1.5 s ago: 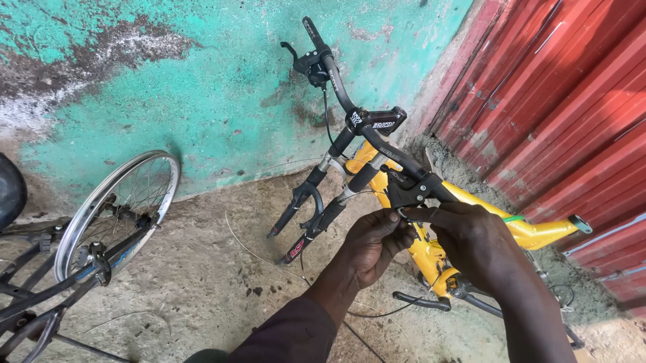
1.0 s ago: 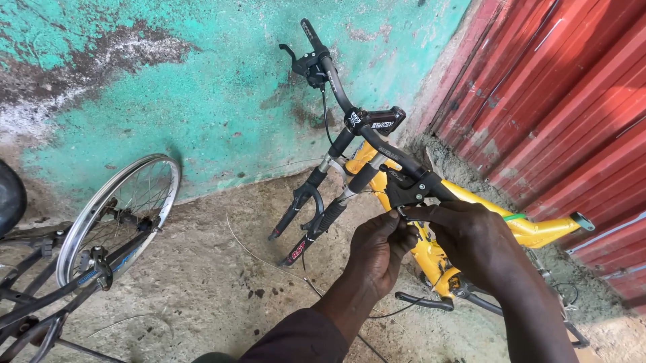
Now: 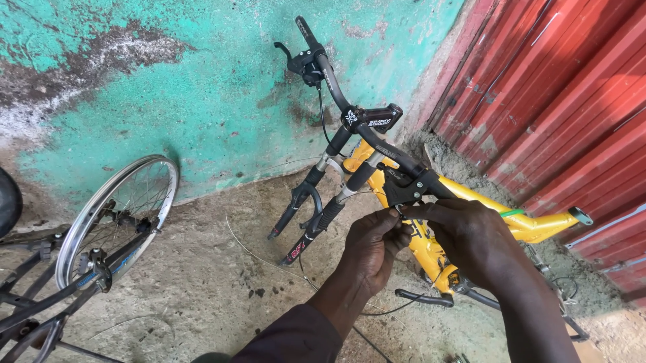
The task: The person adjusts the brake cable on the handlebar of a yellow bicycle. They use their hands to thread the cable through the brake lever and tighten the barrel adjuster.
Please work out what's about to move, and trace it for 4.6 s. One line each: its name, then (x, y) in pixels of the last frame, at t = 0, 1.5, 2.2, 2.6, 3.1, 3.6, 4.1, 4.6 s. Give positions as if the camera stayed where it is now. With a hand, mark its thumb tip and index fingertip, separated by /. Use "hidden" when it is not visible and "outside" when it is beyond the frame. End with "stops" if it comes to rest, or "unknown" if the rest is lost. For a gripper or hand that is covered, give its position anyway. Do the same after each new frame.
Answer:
thin steel brake cable: (372, 195) (360, 187) (367, 193) (366, 186) (367, 183) (369, 185) (371, 179) (360, 174)
left hand: (394, 215)/(397, 216) (382, 193)/(384, 198) (385, 199)/(396, 207) (379, 186)/(381, 195) (380, 187)/(380, 180) (370, 183)/(377, 189) (379, 182)/(381, 187) (364, 174)/(368, 182)
right hand: (441, 234)/(408, 214) (439, 235)/(415, 216) (438, 231)/(422, 211) (436, 227)/(417, 209) (431, 228)/(416, 211) (436, 225)/(431, 216) stops

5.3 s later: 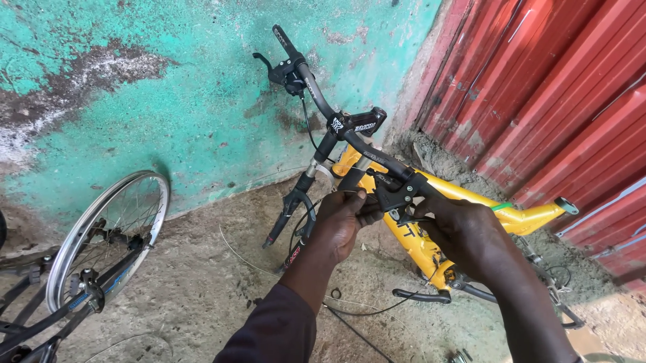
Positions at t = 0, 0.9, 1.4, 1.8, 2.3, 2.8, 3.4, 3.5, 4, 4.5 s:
thin steel brake cable: (353, 192) (357, 197) (356, 197) (352, 191) (353, 192) (353, 189) (328, 166) (324, 165) (339, 183) (365, 218)
left hand: (364, 191)/(368, 196) (365, 198)/(372, 200) (364, 200)/(370, 202) (367, 195)/(367, 197) (366, 194)/(365, 196) (369, 194)/(364, 198) (315, 164)/(318, 171) (316, 166)/(321, 167) (344, 187)/(347, 194) (376, 221)/(378, 222)
right hand: (430, 229)/(428, 223) (433, 230)/(426, 221) (434, 231)/(426, 219) (433, 236)/(427, 223) (432, 235)/(423, 220) (430, 234)/(424, 221) (417, 241)/(419, 227) (414, 244)/(419, 227) (430, 228)/(424, 215) (436, 216)/(429, 209)

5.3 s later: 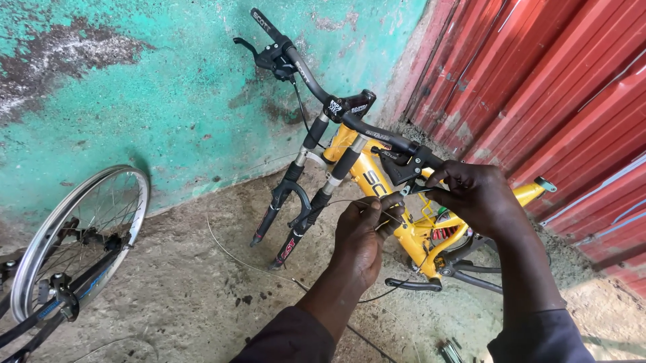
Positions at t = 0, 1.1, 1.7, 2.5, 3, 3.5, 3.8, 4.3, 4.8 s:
thin steel brake cable: (365, 203) (341, 208) (350, 205) (366, 183) (369, 173) (366, 172) (371, 185) (376, 189) (378, 191)
left hand: (375, 202)/(374, 203) (368, 230)/(342, 218) (361, 207)/(351, 211) (375, 177)/(375, 184) (378, 174)/(375, 179) (374, 172)/(372, 176) (381, 180)/(384, 181) (399, 190)/(388, 185) (399, 198)/(390, 188)

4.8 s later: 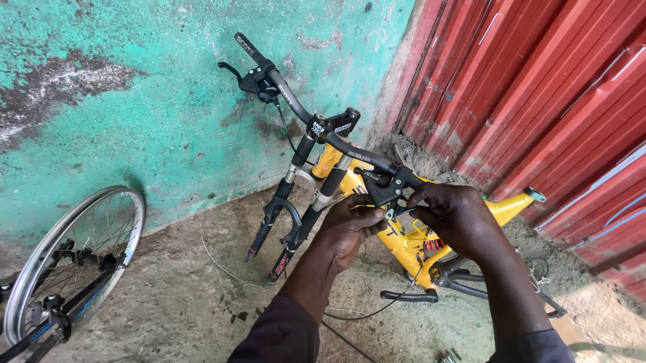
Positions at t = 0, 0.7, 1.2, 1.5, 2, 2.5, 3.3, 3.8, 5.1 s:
left hand: (384, 212)/(375, 202) (381, 213)/(380, 213) (383, 216)/(380, 220) (381, 218)/(383, 217) (382, 216)/(379, 213) (382, 209)/(384, 211) stops
right hand: (419, 219)/(412, 207) (414, 217)/(418, 209) (407, 222)/(396, 210) (402, 220)/(398, 213) (398, 219)/(391, 206) (396, 209)/(387, 205) (395, 213)/(388, 202) (419, 171)/(419, 163) (469, 174)/(465, 169)

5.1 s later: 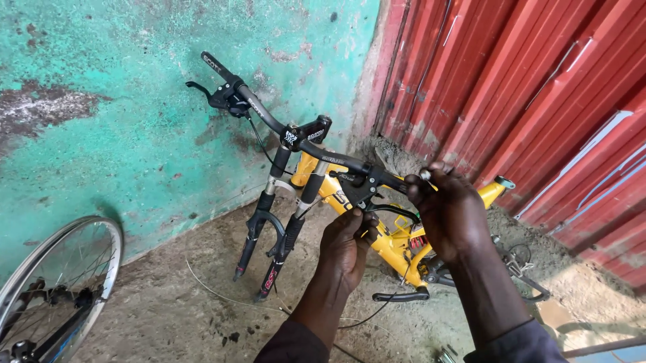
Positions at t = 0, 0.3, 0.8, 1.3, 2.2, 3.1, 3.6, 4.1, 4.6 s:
yellow bicycle frame with black handlebar: (339, 196) (340, 196) (336, 196) (337, 201) (334, 200) (333, 200) (327, 198) stops
left hand: (360, 212)/(361, 213) (363, 213)/(364, 215) (363, 218)/(366, 218) (362, 223)/(366, 226) (361, 222)/(365, 224) (365, 220)/(363, 217) stops
right hand: (437, 173)/(433, 168) (375, 223)/(377, 151) (378, 217)/(363, 180) (381, 226)/(372, 203) (385, 225)/(371, 216) (380, 219)/(366, 212) stops

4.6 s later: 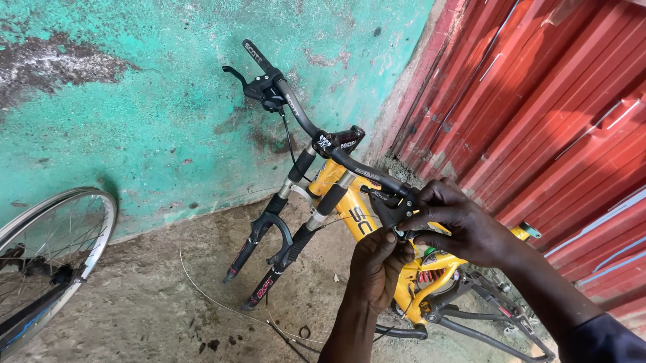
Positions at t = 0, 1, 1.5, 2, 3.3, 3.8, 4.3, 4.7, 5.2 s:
thin steel brake cable: (372, 220) (370, 220) (373, 217) (370, 214) (359, 207) (360, 208) stops
left hand: (392, 237)/(398, 235) (386, 235)/(392, 235) (394, 233)/(396, 230) (375, 222)/(390, 231) (374, 211)/(378, 216) (371, 211)/(377, 217) (376, 216)/(382, 220) (370, 212)/(376, 219) (367, 212)/(373, 220)
right hand: (417, 245)/(404, 232) (417, 244)/(403, 238) (419, 237)/(404, 233) (420, 239)/(405, 233) (413, 239)/(405, 239) (414, 238)/(405, 238) (420, 242)/(407, 236) (417, 241)/(409, 239) (423, 246)/(429, 222)

